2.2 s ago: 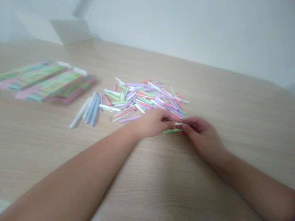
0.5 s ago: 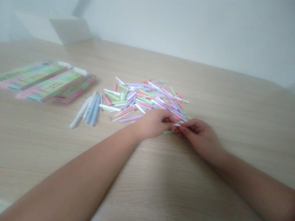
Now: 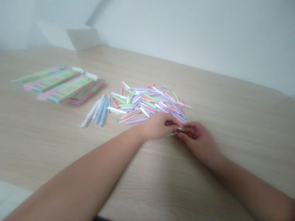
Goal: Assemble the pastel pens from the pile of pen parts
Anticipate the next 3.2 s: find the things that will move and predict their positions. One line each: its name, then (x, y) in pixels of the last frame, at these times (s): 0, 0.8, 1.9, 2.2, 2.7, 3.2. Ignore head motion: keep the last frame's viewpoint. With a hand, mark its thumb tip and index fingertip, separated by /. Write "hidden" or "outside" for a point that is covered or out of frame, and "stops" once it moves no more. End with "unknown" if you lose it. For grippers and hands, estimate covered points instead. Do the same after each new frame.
left hand: (177, 128)/(180, 128) (171, 121)/(172, 122) (171, 117)/(171, 118) (170, 117)/(171, 118) (170, 118)/(172, 121) (176, 140)/(178, 139)
right hand: (178, 133)/(183, 127) (179, 139)/(174, 133) (178, 135)/(173, 132) (178, 135)/(174, 135) (186, 129)/(182, 124) (177, 109)/(174, 107)

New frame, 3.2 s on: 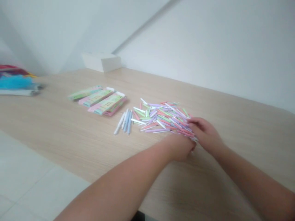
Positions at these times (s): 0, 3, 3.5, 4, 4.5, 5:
white pen barrel: hidden (157, 125) (155, 128) (199, 123) (200, 162) (198, 163)
thin white ink refill: hidden hidden (147, 128) (198, 114) (193, 152) (186, 154)
purple pen barrel: (161, 131) (161, 131) (160, 140) (163, 141) stops
right hand: (190, 124)/(187, 122) (158, 126)/(156, 126) (157, 128)/(153, 127) (191, 127)/(191, 130) (200, 167)/(202, 169) (197, 166)/(199, 170)

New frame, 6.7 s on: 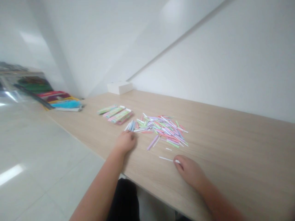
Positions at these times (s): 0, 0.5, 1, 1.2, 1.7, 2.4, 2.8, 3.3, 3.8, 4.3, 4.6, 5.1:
white pen barrel: (177, 161) (177, 161) (177, 161) (178, 161) (177, 161) (186, 151) (185, 157) (187, 154) stops
thin white ink refill: (166, 159) (166, 159) (166, 159) (166, 159) (166, 159) (168, 160) (168, 160) (173, 171) (174, 158) (175, 151) stops
left hand: (135, 137)/(135, 137) (144, 140)/(141, 143) (149, 137)/(148, 140) (145, 140)/(146, 142) (141, 146)/(141, 149) (177, 147)/(180, 142) (176, 151)/(180, 146) (175, 173)/(174, 166) (174, 156)/(172, 156) (174, 151)/(172, 152) stops
right hand: (176, 161)/(175, 164) (176, 161)/(175, 164) (176, 161)/(175, 164) (176, 162)/(175, 164) (176, 162)/(174, 163) (181, 151)/(177, 147) (179, 155)/(176, 153) (182, 152)/(180, 154) stops

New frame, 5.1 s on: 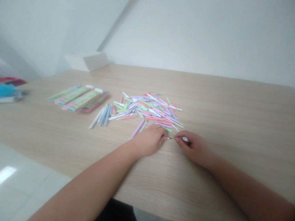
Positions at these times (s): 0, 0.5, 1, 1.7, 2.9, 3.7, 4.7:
white pen barrel: (185, 139) (179, 143) (185, 134) (184, 148) (166, 153) (169, 159) (175, 147)
thin white ink refill: (167, 138) (167, 139) (143, 161) (160, 141) hidden (161, 140) (161, 145)
tiny metal spring: (171, 139) (172, 143) (172, 147) (172, 147) hidden (161, 154) (165, 145)
left hand: (166, 138)/(164, 139) (168, 140)/(165, 140) (165, 135)/(167, 137) (157, 146)/(154, 146) (161, 146)/(159, 146) (157, 142)/(158, 143) (160, 143)/(160, 144)
right hand: (177, 139)/(174, 140) (173, 142)/(168, 140) (181, 134)/(179, 131) (182, 149)/(174, 145) (162, 153)/(160, 152) (168, 156)/(164, 156) (175, 147)/(170, 148)

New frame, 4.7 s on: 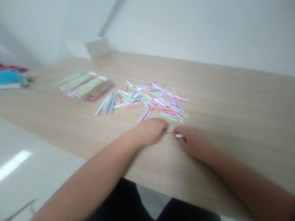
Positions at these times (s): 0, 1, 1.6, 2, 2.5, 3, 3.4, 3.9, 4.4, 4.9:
white pen barrel: (179, 136) (179, 137) (179, 138) (179, 138) (188, 123) (187, 123) (188, 125) (179, 173) (167, 215) (165, 180)
thin white ink refill: (166, 132) (167, 133) (167, 133) (169, 134) (164, 135) (164, 135) (164, 135) (164, 135) (164, 135) (171, 137)
small white pen plunger: hidden hidden hidden hidden (165, 126) (166, 127) (167, 121) (167, 117) (166, 113) (169, 116)
tiny metal spring: (171, 133) (170, 133) (170, 134) (170, 135) (170, 136) (170, 136) (170, 136) (170, 136) (170, 136) (178, 143)
left hand: (165, 131)/(165, 133) (166, 132)/(165, 134) (166, 132)/(166, 134) (169, 133)/(168, 135) (162, 124)/(163, 125) (163, 125)/(162, 126) (163, 120)/(163, 122) (164, 117)/(173, 113) (166, 115)/(170, 112) (167, 114)/(170, 111)
right hand: (179, 135)/(174, 136) (178, 136)/(172, 137) (177, 137)/(173, 138) (177, 138)/(172, 138) (183, 123)/(181, 120) (183, 122)/(181, 123) (182, 124)/(181, 123) (173, 169)/(172, 171) (156, 205)/(160, 204) (162, 170)/(161, 176)

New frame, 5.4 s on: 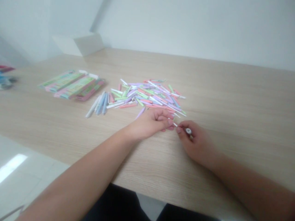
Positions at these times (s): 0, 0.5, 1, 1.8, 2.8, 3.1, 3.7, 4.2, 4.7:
white pen barrel: (189, 131) (189, 131) (186, 132) (185, 132) (184, 133) (185, 133) (186, 133) (184, 134) (188, 139)
small white pen plunger: (169, 120) (169, 120) hidden hidden hidden hidden (172, 128) hidden hidden
left hand: (175, 122)/(173, 121) (173, 123)/(172, 122) (172, 124)/(168, 125) (173, 122)/(165, 128) (174, 125)/(162, 129) (173, 124)/(162, 129) (172, 123)/(161, 128) (175, 129)/(166, 132) (180, 132)/(174, 136)
right hand: (178, 128)/(177, 129) (178, 128)/(177, 129) (178, 129)/(176, 129) (177, 130)/(176, 130) (176, 131)/(174, 132) (177, 131)/(174, 133) (177, 131)/(175, 133) (176, 132)/(174, 133) (177, 136)/(174, 135)

